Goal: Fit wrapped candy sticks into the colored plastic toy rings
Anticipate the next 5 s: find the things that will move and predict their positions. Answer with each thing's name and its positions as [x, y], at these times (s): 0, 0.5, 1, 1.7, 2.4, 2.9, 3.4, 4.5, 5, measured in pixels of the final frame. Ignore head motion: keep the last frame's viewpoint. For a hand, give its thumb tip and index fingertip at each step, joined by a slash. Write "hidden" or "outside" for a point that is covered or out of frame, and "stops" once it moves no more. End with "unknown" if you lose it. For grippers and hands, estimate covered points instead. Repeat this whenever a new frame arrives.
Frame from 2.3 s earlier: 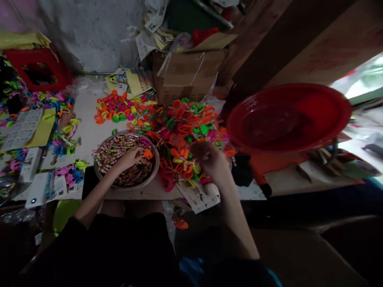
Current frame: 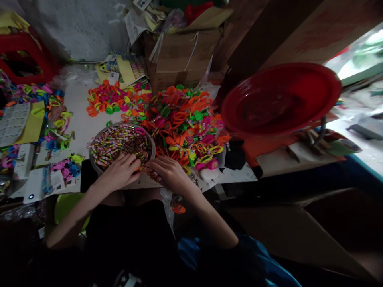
pink plastic toy ring: hidden hidden [139, 133] [142, 154] [135, 169] [128, 170] [130, 169] [133, 172] [131, 173]
bunch of wrapped candy sticks: [154, 175] [153, 174] [157, 167] [162, 157] [153, 165] [149, 170] [148, 169] [148, 171] [146, 171]
left hand: [140, 171]/[138, 167] [142, 176]/[139, 172] [141, 136]/[140, 133] [145, 155]/[144, 157] [141, 172]/[135, 169] [136, 170]/[129, 171] [135, 170]/[129, 170] [137, 172]/[133, 170] [135, 171]/[132, 171]

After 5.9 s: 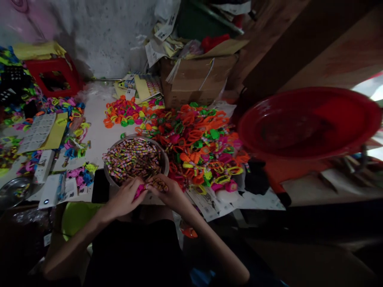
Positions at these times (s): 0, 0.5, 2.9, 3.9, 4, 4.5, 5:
pink plastic toy ring: [140, 191] [143, 198] hidden hidden hidden hidden hidden
bunch of wrapped candy sticks: [159, 185] [162, 191] [158, 150] [157, 150] [158, 149] [159, 155] hidden
left hand: [145, 190]/[144, 189] [148, 196]/[145, 199] unknown
right hand: [148, 186]/[149, 184] [151, 192]/[156, 195] [159, 149]/[154, 144] [158, 149]/[155, 143] [157, 148]/[155, 144] [159, 155]/[158, 149] [159, 155]/[157, 148]

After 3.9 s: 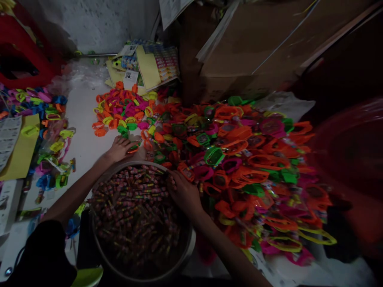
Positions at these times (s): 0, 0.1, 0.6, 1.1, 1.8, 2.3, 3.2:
bunch of wrapped candy sticks: [172, 183] [172, 183] [175, 194] hidden hidden hidden hidden
small bunch of green and orange toy rings: [132, 147] [131, 147] [130, 146] [142, 183] [166, 218] stops
left hand: [134, 152]/[138, 141] [133, 151]/[136, 141] [130, 151]/[133, 142] [145, 186]/[152, 165] [167, 165]/[167, 162] [169, 136]/[162, 142] [109, 128]/[97, 121]
right hand: [173, 182]/[167, 171] [172, 182]/[167, 172] [176, 193]/[172, 181] [175, 193]/[171, 179] [177, 194]/[171, 180] [177, 194]/[170, 179] [179, 196]/[172, 184]

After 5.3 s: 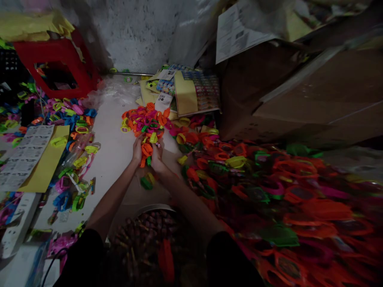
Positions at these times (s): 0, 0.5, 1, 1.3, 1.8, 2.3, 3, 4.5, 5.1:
handful of colored toy rings: [147, 149] [148, 152] [171, 201] outside outside outside stops
left hand: [141, 138]/[145, 132] [140, 135]/[147, 131] [162, 193]/[174, 187] outside outside outside outside unknown

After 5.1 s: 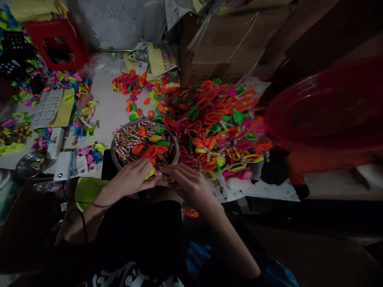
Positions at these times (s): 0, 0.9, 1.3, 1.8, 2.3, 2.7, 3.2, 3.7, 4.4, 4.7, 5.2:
bunch of wrapped candy sticks: [169, 179] [168, 181] [162, 179] [247, 139] [200, 162] [193, 166] [191, 169] [187, 171] [167, 177] [168, 178] [161, 168]
yellow plastic toy ring: [151, 172] [151, 176] [147, 178] [182, 135] [216, 91] stops
left hand: [157, 175]/[151, 174] [157, 175]/[153, 173] [152, 179]/[151, 174] [113, 165]/[102, 155] [115, 164]/[104, 155] [115, 164]/[106, 155] [115, 164]/[104, 154] [115, 163]/[105, 154] [146, 172]/[152, 166] [151, 170]/[150, 167] [146, 156]/[140, 152]
right hand: [176, 180]/[157, 170] [178, 180]/[158, 172] [164, 181]/[158, 178] [228, 131]/[234, 136] [186, 159]/[193, 158] [182, 163]/[186, 162] [180, 167]/[184, 164] [178, 170]/[179, 167] [161, 179]/[159, 174] [162, 179]/[160, 172] [151, 168]/[153, 160]

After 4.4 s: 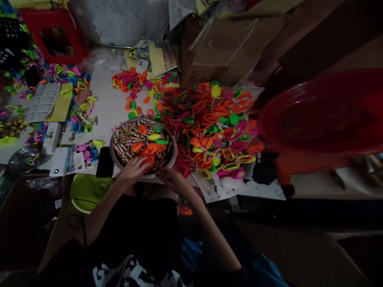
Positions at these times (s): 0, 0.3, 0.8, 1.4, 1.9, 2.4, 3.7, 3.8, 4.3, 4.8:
bunch of wrapped candy sticks: [165, 175] [166, 175] [160, 165] [158, 168] [164, 170] [160, 171] [151, 180] [150, 180] [171, 173] [168, 176]
orange plastic toy ring: [148, 162] [147, 162] [148, 160] [147, 159] [148, 175] [142, 169] [145, 158] [139, 158] [141, 165] [146, 172]
wrapped candy stick: hidden hidden hidden hidden hidden [152, 169] [143, 177] [142, 178] [158, 166] [156, 169]
left hand: [144, 169]/[150, 164] [149, 167]/[149, 164] [146, 153]/[139, 149] [142, 154]/[145, 150] [151, 180]/[145, 175] [148, 173]/[143, 169] [148, 162]/[149, 156] [147, 161]/[145, 154] [148, 168]/[144, 163] [153, 174]/[150, 170]
right hand: [159, 177]/[158, 172] [160, 176]/[158, 169] [150, 165]/[152, 157] [149, 168]/[150, 164] [154, 179]/[155, 166] [155, 172]/[153, 168] [139, 195]/[135, 198] [144, 184]/[140, 183] [161, 172]/[157, 163] [161, 177]/[154, 168]

